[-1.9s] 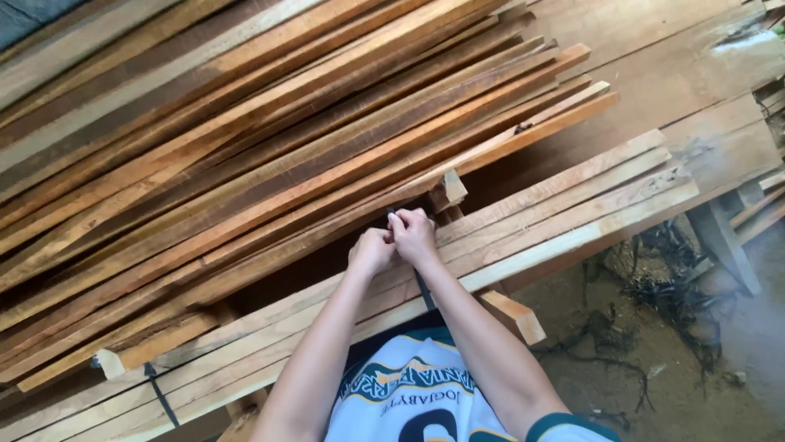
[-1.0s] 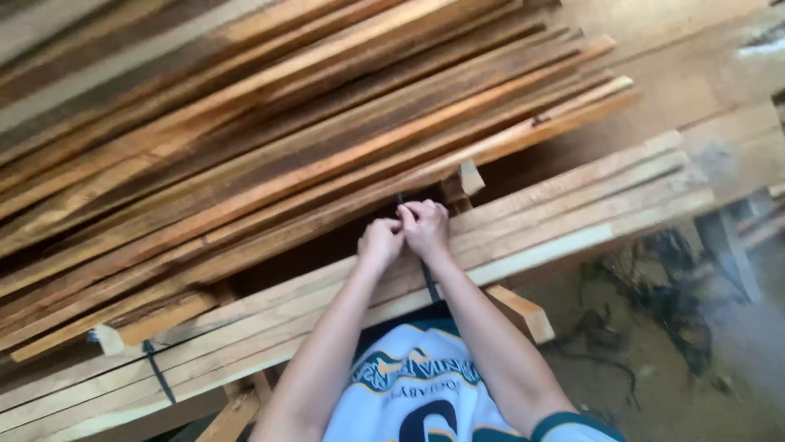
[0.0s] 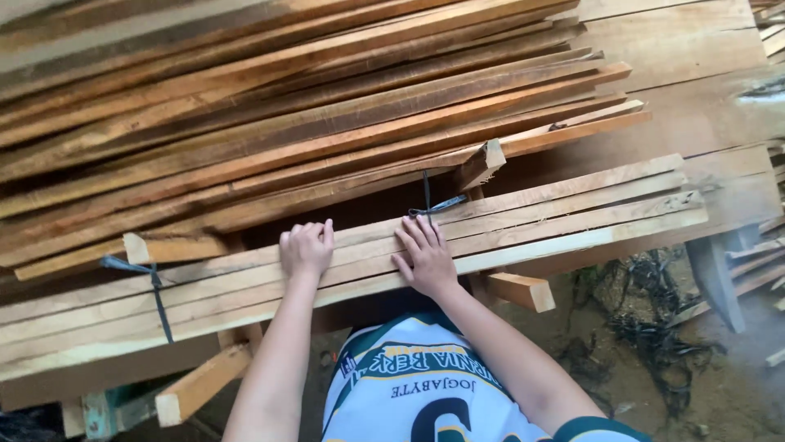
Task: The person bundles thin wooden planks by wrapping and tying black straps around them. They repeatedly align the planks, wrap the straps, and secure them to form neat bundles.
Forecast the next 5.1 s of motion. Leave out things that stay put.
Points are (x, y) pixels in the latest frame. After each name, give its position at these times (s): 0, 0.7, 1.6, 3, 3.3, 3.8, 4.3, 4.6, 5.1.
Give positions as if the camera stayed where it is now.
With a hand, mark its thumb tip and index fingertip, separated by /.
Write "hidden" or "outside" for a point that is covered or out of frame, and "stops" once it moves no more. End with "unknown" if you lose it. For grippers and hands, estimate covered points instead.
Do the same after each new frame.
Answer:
strapped bundle of wooden planks: (337, 268) (337, 268) (337, 268) (329, 273) (324, 272) (326, 264) (328, 296) (330, 297) (339, 314)
left hand: (329, 224)/(324, 233) (328, 225)/(328, 237) (366, 307)/(347, 237) (313, 307)/(309, 320) (317, 303)/(322, 305) (331, 297)/(330, 288) (330, 306)/(332, 295) (332, 316)/(344, 313) (427, 331)/(431, 331)
right hand: (391, 256)/(396, 230) (395, 256)/(396, 232) (388, 296)/(392, 240) (332, 260)/(358, 237) (328, 258)/(348, 234) (341, 274)/(341, 233) (359, 317)/(350, 270) (356, 320)/(348, 272) (440, 318)/(438, 338)

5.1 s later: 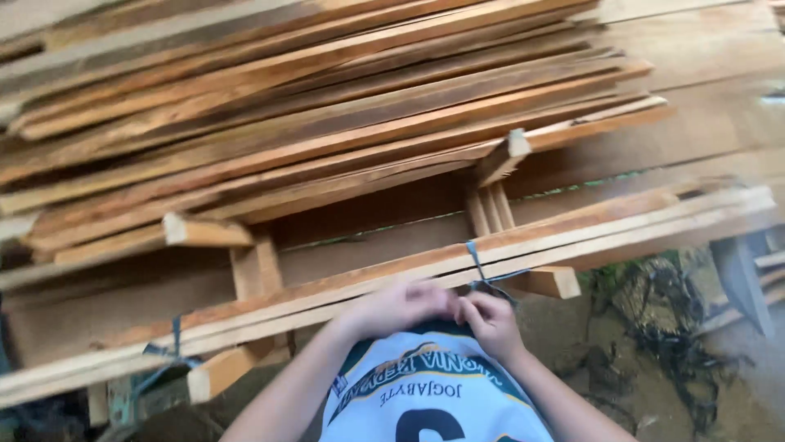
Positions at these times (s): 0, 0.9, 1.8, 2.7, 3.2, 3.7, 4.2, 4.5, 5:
strapped bundle of wooden planks: (362, 292) (402, 278) (401, 276) (367, 289) (359, 284) (326, 304) (268, 324) stops
left hand: (448, 307)/(452, 310) (491, 227)/(469, 233) (486, 234)/(463, 242) (383, 297)/(367, 253) (351, 307)/(347, 265) (191, 382)/(199, 382) (158, 361)/(175, 339) (104, 371)/(159, 341) (114, 380)/(167, 345)
right hand: (460, 302)/(458, 322) (530, 247)/(486, 245) (529, 249)/(498, 253) (404, 310)/(407, 247) (397, 299)/(395, 259) (245, 310)/(263, 300) (129, 348)/(167, 332) (155, 337)/(189, 327) (146, 321)/(174, 320)

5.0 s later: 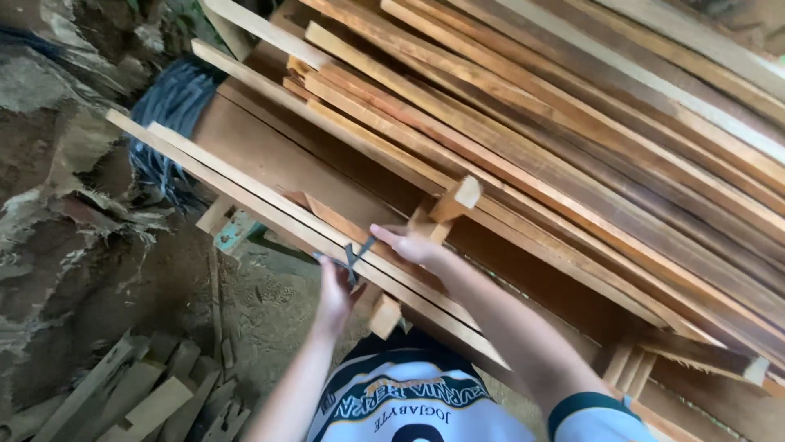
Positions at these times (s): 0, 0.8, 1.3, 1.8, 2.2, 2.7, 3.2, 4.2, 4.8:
strapped bundle of wooden planks: (448, 313) (493, 323) (510, 295) (517, 301) (537, 305) (543, 314) (553, 316) (528, 302) (528, 302)
left hand: (318, 249)/(347, 247) (501, 309)/(502, 318) (507, 311)/(497, 313) (520, 289)/(492, 300) (564, 346)/(551, 340) (622, 348)/(600, 315) (603, 383)/(614, 314) (492, 327)/(540, 291) (506, 331)/(549, 301)
right hand: (374, 229)/(374, 238) (520, 306)/(513, 327) (543, 284)/(561, 305) (546, 291)/(559, 291) (586, 380)/(567, 393) (681, 374)/(614, 376) (665, 366)/(606, 373) (553, 358)/(583, 308) (553, 357)/(576, 306)

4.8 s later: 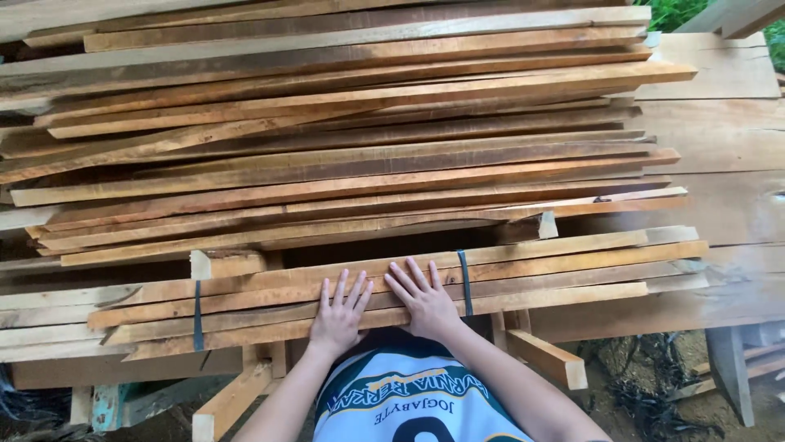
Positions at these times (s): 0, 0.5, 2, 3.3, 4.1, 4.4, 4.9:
strapped bundle of wooden planks: (356, 297) (356, 297) (309, 303) (315, 297) (350, 314) (348, 313) (347, 339)
left hand: (363, 330)/(371, 284) (361, 332)/(372, 286) (157, 327)/(169, 340) (262, 400)/(267, 395) (352, 335)/(354, 341) (354, 343)/(358, 343) (365, 348)/(369, 338)
right hand: (401, 328)/(387, 276) (381, 335)/(385, 273) (151, 308)/(187, 295) (344, 285)/(351, 255) (358, 313)/(384, 281) (368, 320)/(384, 283) (383, 368)/(380, 323)

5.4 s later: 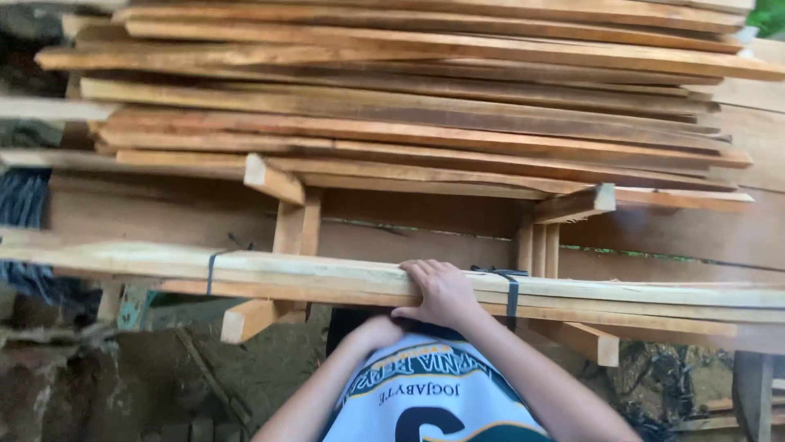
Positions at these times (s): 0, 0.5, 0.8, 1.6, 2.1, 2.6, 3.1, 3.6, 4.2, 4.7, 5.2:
strapped bundle of wooden planks: (380, 284) (401, 295) (429, 297) (420, 295) (414, 291) (416, 297) (417, 297) (424, 297) (394, 294) (370, 297) (363, 294)
left hand: (404, 335)/(397, 338) (562, 279)/(530, 264) (565, 303)/(530, 297) (544, 278)/(516, 278) (520, 277)/(485, 279) (517, 279)/(482, 283) (575, 294)/(539, 295) (544, 303)/(539, 288) (332, 304)/(351, 319) (290, 279)/(322, 282) (285, 288)/(315, 282)
right hand: (404, 315)/(403, 267) (537, 315)/(506, 320) (581, 286)/(537, 308) (583, 303)/(523, 309) (544, 292)/(491, 299) (587, 293)/(528, 292) (581, 298)/(535, 302) (572, 299)/(534, 308) (378, 299)/(404, 277) (339, 292)/(360, 276) (388, 261)/(404, 274)

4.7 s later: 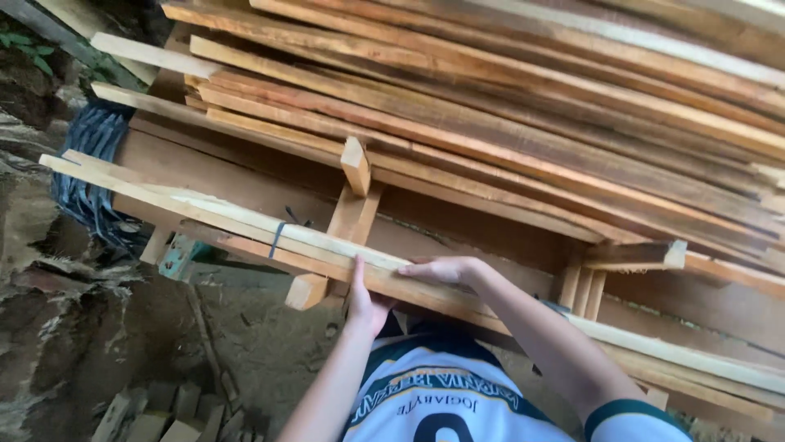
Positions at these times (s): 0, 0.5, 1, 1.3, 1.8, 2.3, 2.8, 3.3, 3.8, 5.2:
strapped bundle of wooden planks: (417, 285) (406, 283) (405, 275) (410, 255) (417, 250) (444, 254) (442, 265) stops
left hand: (356, 247)/(374, 261) (347, 254)/(368, 259) (361, 242)/(376, 252) (379, 236)/(380, 259) (367, 229)/(372, 247) (454, 280)/(449, 293) (550, 276)/(514, 265) (540, 282)/(516, 258) (489, 311)/(526, 254) (442, 301)/(465, 245)
right hand: (396, 270)/(409, 264) (437, 257)/(443, 276) (429, 246)/(439, 270) (439, 225)/(461, 250) (442, 225)/(464, 243) (513, 316)/(499, 332) (569, 308)/(534, 309) (576, 304)/(542, 307) (611, 337)/(570, 323) (554, 288)/(559, 290)

